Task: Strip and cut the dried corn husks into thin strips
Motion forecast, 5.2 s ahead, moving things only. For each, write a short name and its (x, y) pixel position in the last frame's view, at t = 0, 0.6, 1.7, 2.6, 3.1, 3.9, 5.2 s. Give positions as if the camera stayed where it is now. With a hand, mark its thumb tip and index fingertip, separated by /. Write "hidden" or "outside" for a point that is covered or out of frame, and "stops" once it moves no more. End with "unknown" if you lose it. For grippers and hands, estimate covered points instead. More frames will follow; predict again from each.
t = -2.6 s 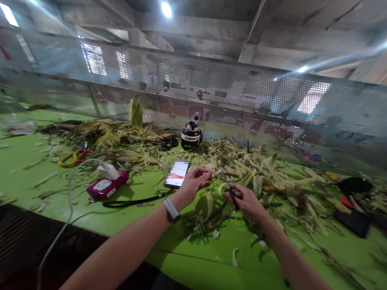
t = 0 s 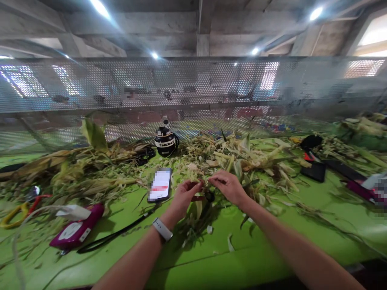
left hand: (204, 184)/(202, 183) (204, 183)/(198, 182) (209, 186)/(211, 186) (209, 186)/(201, 181) (211, 188)/(206, 188) (206, 184)/(204, 182) (207, 187)/(201, 183)
right hand: (210, 180)/(208, 184) (208, 181)/(208, 184) (222, 166)/(219, 177) (211, 181)/(211, 185) (211, 184)/(209, 187) (209, 184)/(210, 188) (209, 178)/(216, 186)

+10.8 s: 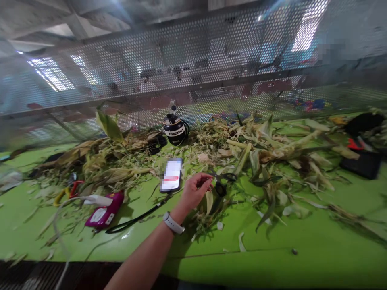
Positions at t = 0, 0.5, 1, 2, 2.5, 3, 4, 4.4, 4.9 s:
small thin husk strip: (213, 178) (213, 178) (209, 174) (206, 174) (207, 176) (207, 177) hidden hidden hidden
short cupped pale husk: hidden hidden hidden hidden hidden hidden (213, 181) (201, 170) (221, 157)
long narrow green husk: hidden hidden hidden hidden (231, 134) (233, 149) (233, 149) (232, 132) (233, 148)
left hand: (212, 181)/(212, 179) (211, 181)/(212, 180) (208, 177)/(207, 175) (206, 175)/(204, 173) (207, 175)/(205, 174) (207, 176)/(206, 174) (212, 179)/(210, 176) (203, 171)/(198, 176) (226, 143)/(222, 145)

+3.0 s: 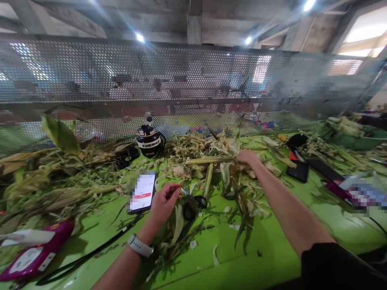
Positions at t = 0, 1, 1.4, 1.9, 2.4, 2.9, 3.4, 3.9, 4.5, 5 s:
short cupped pale husk: hidden (189, 194) (177, 183) (195, 169) stops
long narrow green husk: (207, 160) (207, 160) (206, 145) (207, 160) (207, 168) (204, 177) (201, 176) (202, 180) (201, 183) (202, 186)
left hand: (182, 190)/(181, 187) (187, 192)/(185, 189) (178, 185)/(173, 191) (200, 156)/(197, 158) (211, 193)/(201, 188) (200, 187)/(198, 188) unknown
right hand: (237, 157)/(237, 156) (185, 164)/(178, 170) (219, 151)/(217, 153) (221, 156)/(212, 155) (200, 173)/(206, 172) (196, 183)/(201, 177) (202, 184)/(202, 176) (205, 184)/(206, 173) (204, 185)/(203, 174) (201, 183)/(202, 179)

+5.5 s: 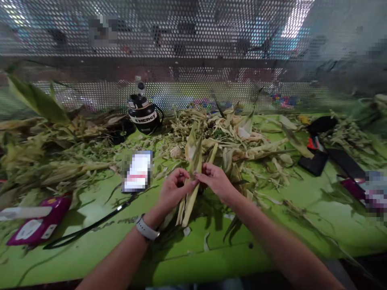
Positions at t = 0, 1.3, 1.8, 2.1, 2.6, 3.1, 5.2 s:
short cupped pale husk: (191, 151) (197, 163) (196, 159) (196, 159) hidden hidden hidden
long narrow green husk: (195, 179) (189, 178) (213, 146) hidden hidden hidden hidden
tangled bunch of corn husks: (244, 148) (244, 148) (243, 147) (274, 144) (223, 144) (214, 145) (250, 148)
left hand: (197, 182)/(189, 181) (197, 172)/(192, 170) (209, 128)/(201, 122) (265, 132)/(259, 126) (216, 133)/(210, 135) (194, 126)/(190, 130) (221, 135)/(224, 138)
right hand: (194, 176)/(197, 174) (210, 161)/(207, 162) (268, 143)/(264, 146) (268, 103)/(262, 114) (217, 141)/(220, 131) (216, 144)/(210, 144) (258, 126)/(270, 116)

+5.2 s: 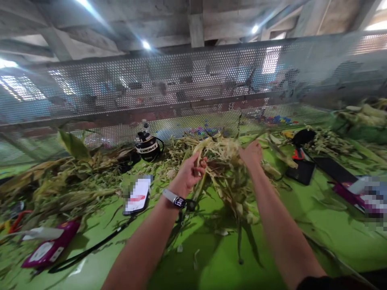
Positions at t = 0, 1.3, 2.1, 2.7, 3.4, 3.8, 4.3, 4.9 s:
tangled bunch of corn husks: (229, 161) (211, 163) stops
broad cream husk: (201, 149) (175, 178) (184, 184) (200, 202) (195, 207) stops
narrow cream husk piece: hidden hidden (173, 178) (157, 175) (174, 184) (174, 187) (175, 187) (177, 185)
left hand: (202, 153)/(204, 155) (174, 184)/(172, 186) (170, 182)/(171, 184) (158, 177)/(156, 176) (173, 184)/(174, 185) (174, 190)/(173, 193) stops
right hand: (236, 144)/(245, 135) (203, 171)/(213, 174) unknown

